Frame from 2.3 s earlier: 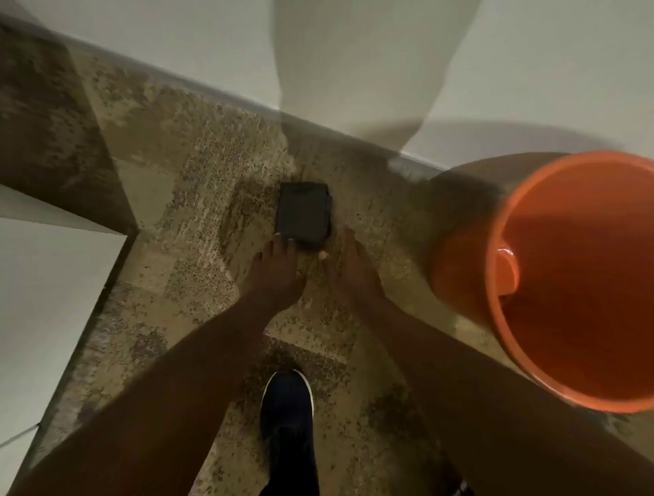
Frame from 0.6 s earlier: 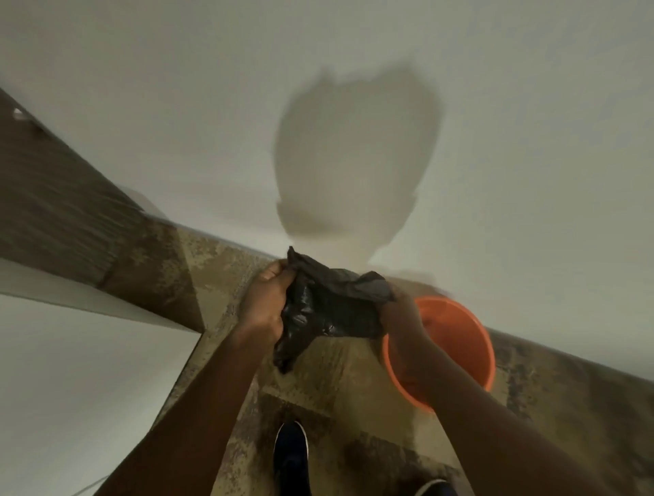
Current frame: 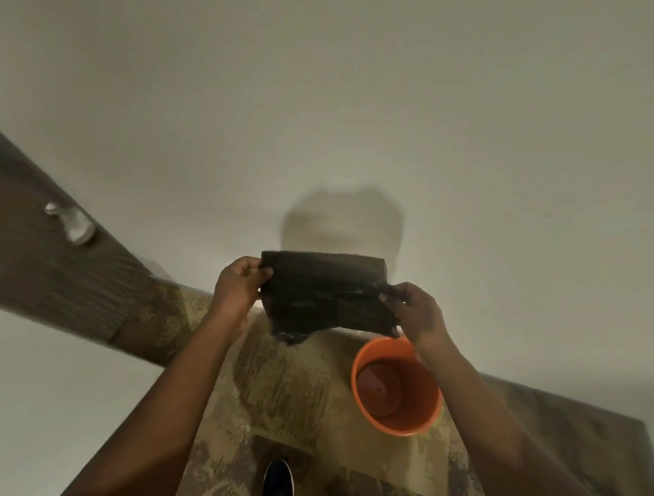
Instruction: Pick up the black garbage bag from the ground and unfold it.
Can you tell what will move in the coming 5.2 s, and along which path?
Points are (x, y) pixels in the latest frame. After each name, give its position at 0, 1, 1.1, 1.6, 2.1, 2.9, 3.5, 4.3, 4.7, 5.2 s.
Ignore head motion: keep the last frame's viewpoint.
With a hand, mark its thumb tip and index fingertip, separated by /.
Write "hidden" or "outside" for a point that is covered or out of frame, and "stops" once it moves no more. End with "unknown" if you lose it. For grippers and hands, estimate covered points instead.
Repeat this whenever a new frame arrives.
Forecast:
black garbage bag: (327, 294) (376, 291) (373, 284) (395, 288) (409, 333) (405, 400) (388, 339) (473, 217) (478, 363) (433, 406)
left hand: (270, 270)/(270, 268) (289, 253)/(299, 252) (261, 256)/(271, 251) (270, 251)/(281, 247) (410, 270)/(407, 240) (422, 306)/(391, 277) (349, 253)/(364, 258) (407, 217)/(388, 241) (375, 235)/(397, 236) (360, 299)/(368, 304)
right hand: (383, 295)/(383, 297) (485, 261)/(457, 268) (506, 266)/(478, 267) (550, 264)/(538, 259) (422, 281)/(425, 288) (452, 292)/(434, 280) (419, 328)/(428, 324) (573, 239)/(554, 254) (577, 246)/(545, 239) (524, 328)/(495, 316)

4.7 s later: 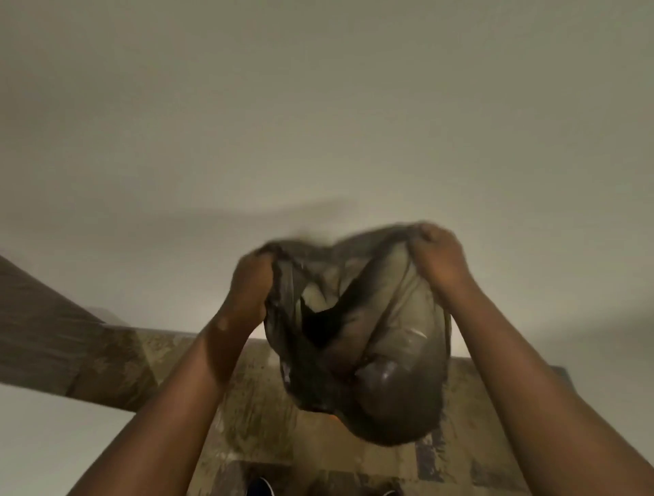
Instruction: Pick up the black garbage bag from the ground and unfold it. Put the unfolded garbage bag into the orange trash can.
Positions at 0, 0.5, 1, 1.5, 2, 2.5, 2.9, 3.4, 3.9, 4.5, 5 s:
black garbage bag: (360, 329) (341, 371) (342, 359) (326, 340) (330, 350) (323, 353) (353, 354) (375, 349) (363, 361) (352, 374) (352, 360)
left hand: (274, 249)/(288, 247) (280, 301)/(288, 304) (322, 263)/(325, 265) (299, 250)/(304, 249) (272, 289)/(276, 299) (281, 267)/(296, 285) (303, 324)/(295, 332) (332, 313)/(336, 329) (323, 326)/(328, 344) (323, 357)/(320, 364) (316, 339)/(315, 343)
right hand: (410, 235)/(399, 233) (397, 300)/(382, 295) (361, 265)/(362, 252) (335, 323)/(366, 296) (398, 286)/(392, 296) (374, 369)/(363, 369) (427, 333)/(413, 331) (430, 342)/(415, 344) (412, 359)/(402, 362) (393, 363)/(391, 370) (397, 349)/(393, 347)

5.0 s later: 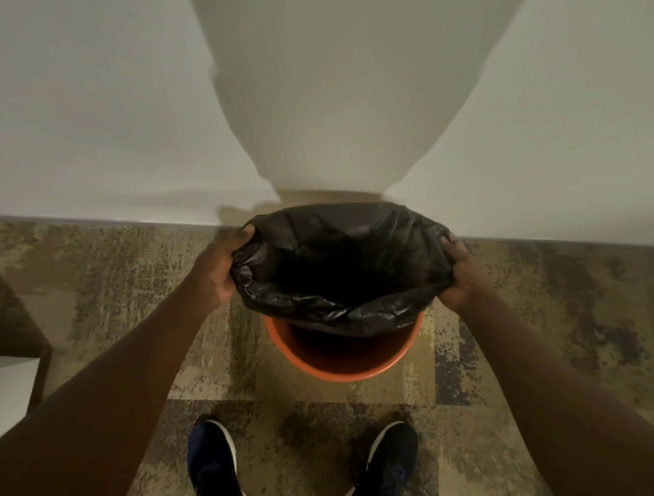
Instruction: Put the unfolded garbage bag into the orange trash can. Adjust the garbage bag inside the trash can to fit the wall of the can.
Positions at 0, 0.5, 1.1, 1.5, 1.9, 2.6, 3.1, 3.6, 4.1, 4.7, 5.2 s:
black garbage bag: (342, 268) (342, 272) (342, 266) (341, 263) (343, 275) (341, 295) (344, 300) (344, 292) (346, 298) (344, 292) (346, 292)
left hand: (258, 230)/(265, 236) (263, 247)/(266, 252) (250, 229)/(263, 224) (241, 217)/(261, 220) (266, 259)/(271, 280) (259, 335)/(270, 327) (274, 343)/(289, 344) (269, 351)/(272, 341) (272, 308)/(282, 310) (340, 324)/(336, 304) unknown
right hand: (437, 242)/(426, 236) (424, 246)/(418, 251) (437, 234)/(425, 220) (427, 237)/(419, 221) (436, 257)/(426, 270) (418, 333)/(416, 339) (418, 336)/(403, 333) (419, 338)/(409, 331) (417, 304)/(407, 300) (341, 314)/(336, 295) unknown

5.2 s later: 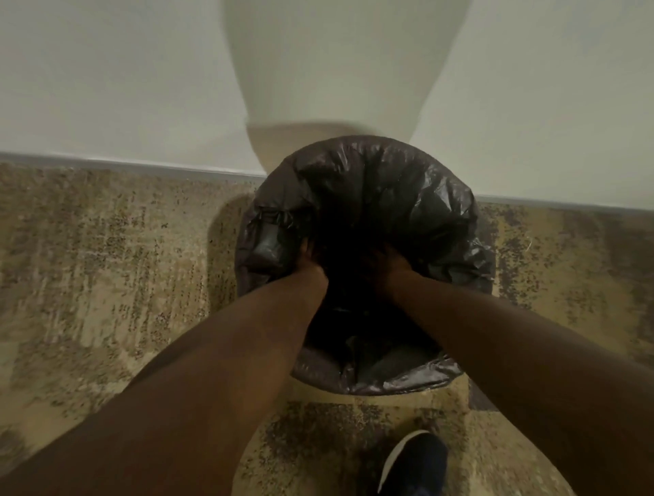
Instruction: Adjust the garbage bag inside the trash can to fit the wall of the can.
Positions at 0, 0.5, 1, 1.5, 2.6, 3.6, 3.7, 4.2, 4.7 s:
black garbage bag: (364, 254) (363, 258) (367, 261) (367, 268) outside outside outside outside outside
orange trash can: (363, 268) (363, 268) (363, 268) (366, 275) outside outside outside outside outside

